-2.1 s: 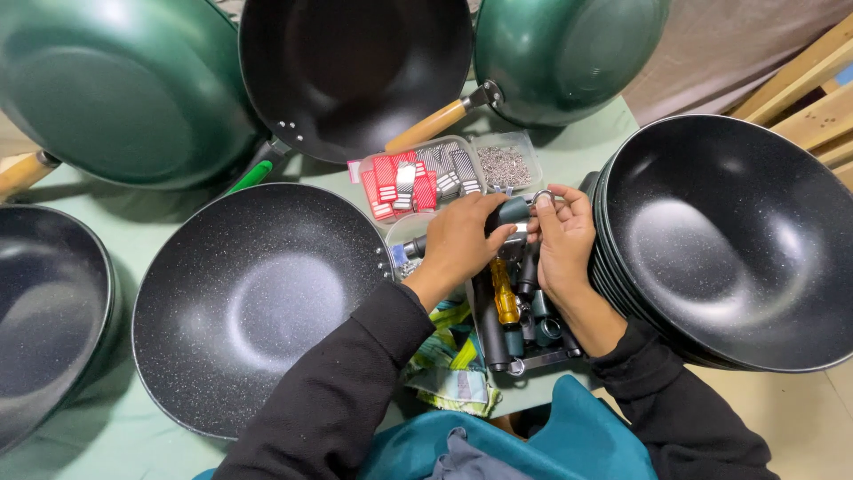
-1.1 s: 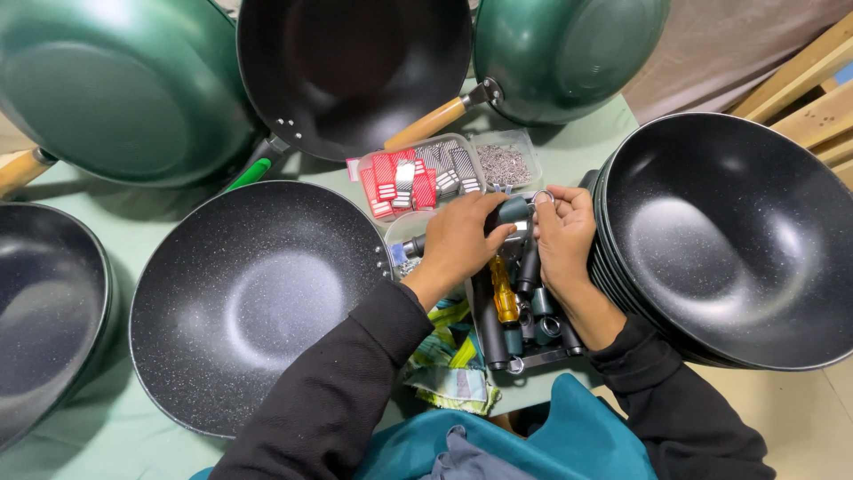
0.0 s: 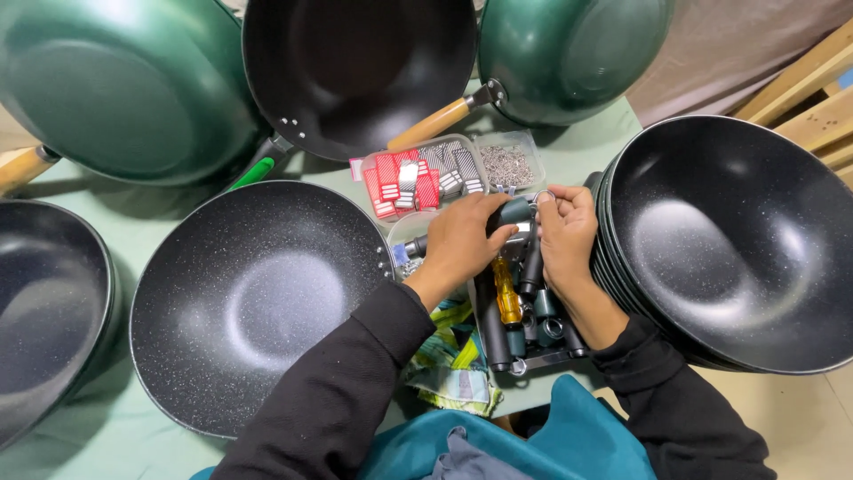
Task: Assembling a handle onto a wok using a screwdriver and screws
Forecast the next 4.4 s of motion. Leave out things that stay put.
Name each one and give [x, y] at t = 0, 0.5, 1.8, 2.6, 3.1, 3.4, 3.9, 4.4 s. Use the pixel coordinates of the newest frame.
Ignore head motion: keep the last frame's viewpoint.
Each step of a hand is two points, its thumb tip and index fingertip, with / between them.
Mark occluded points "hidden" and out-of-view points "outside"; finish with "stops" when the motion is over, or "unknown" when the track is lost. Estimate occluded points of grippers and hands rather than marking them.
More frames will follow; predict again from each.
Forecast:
black wok handle with green end cap: [488, 220] [481, 226] [471, 229] stops
left hand: [511, 228]/[507, 198] [461, 255]/[455, 207] [421, 256]/[413, 234] stops

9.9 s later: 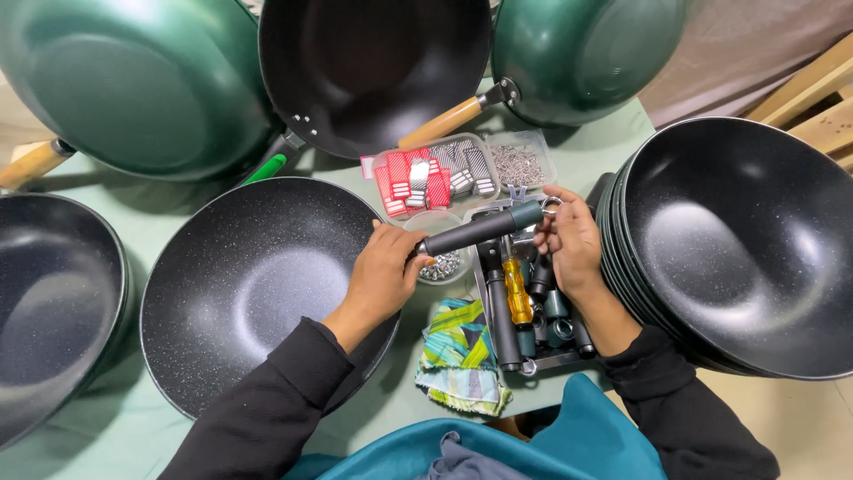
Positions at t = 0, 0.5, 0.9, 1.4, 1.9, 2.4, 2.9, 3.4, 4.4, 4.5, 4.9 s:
right hand: [563, 204]/[550, 190] [552, 194]/[545, 217] [559, 192]/[550, 191] [570, 198]/[548, 191] [556, 205]/[541, 211] [567, 198]/[550, 197] [553, 197]/[551, 192] [553, 208]/[543, 200] [549, 214]/[548, 188] [549, 215]/[549, 189] [547, 216]/[544, 204]

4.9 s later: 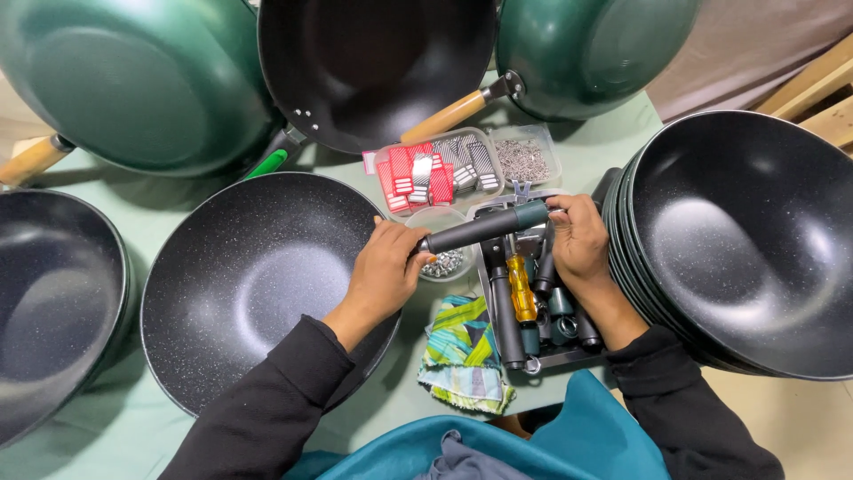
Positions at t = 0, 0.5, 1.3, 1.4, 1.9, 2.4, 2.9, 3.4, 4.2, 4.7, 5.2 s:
right hand: [553, 212]/[549, 200] [551, 195]/[547, 187] [552, 196]/[550, 213] [549, 191]/[547, 221] [550, 207]/[541, 191] [544, 208]/[538, 190] [547, 197]/[543, 188] [550, 208]/[549, 186] [545, 191]/[546, 225] [547, 208]/[544, 182] [540, 212]/[540, 188]

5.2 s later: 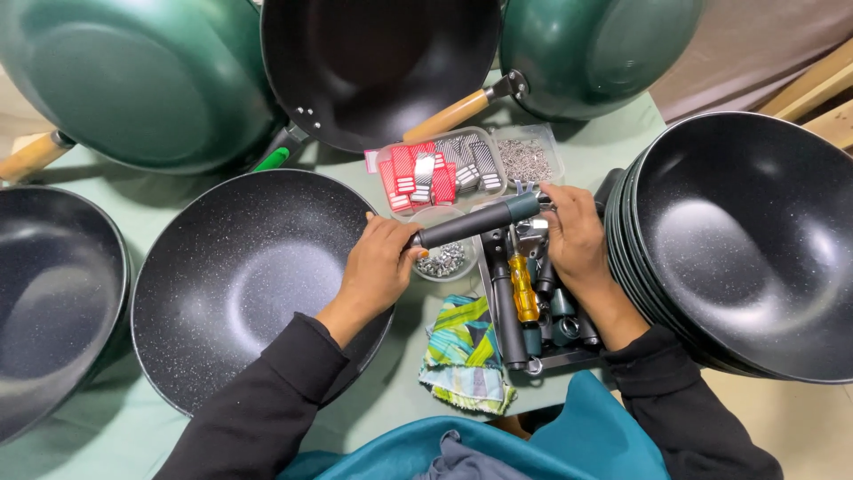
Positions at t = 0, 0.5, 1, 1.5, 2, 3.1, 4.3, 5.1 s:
right hand: [543, 213]/[543, 188] [549, 200]/[544, 202] [545, 194]/[538, 190] [545, 206]/[538, 196] [541, 189]/[546, 224] [546, 193]/[550, 224] [545, 214]/[538, 190] [545, 200]/[545, 229]

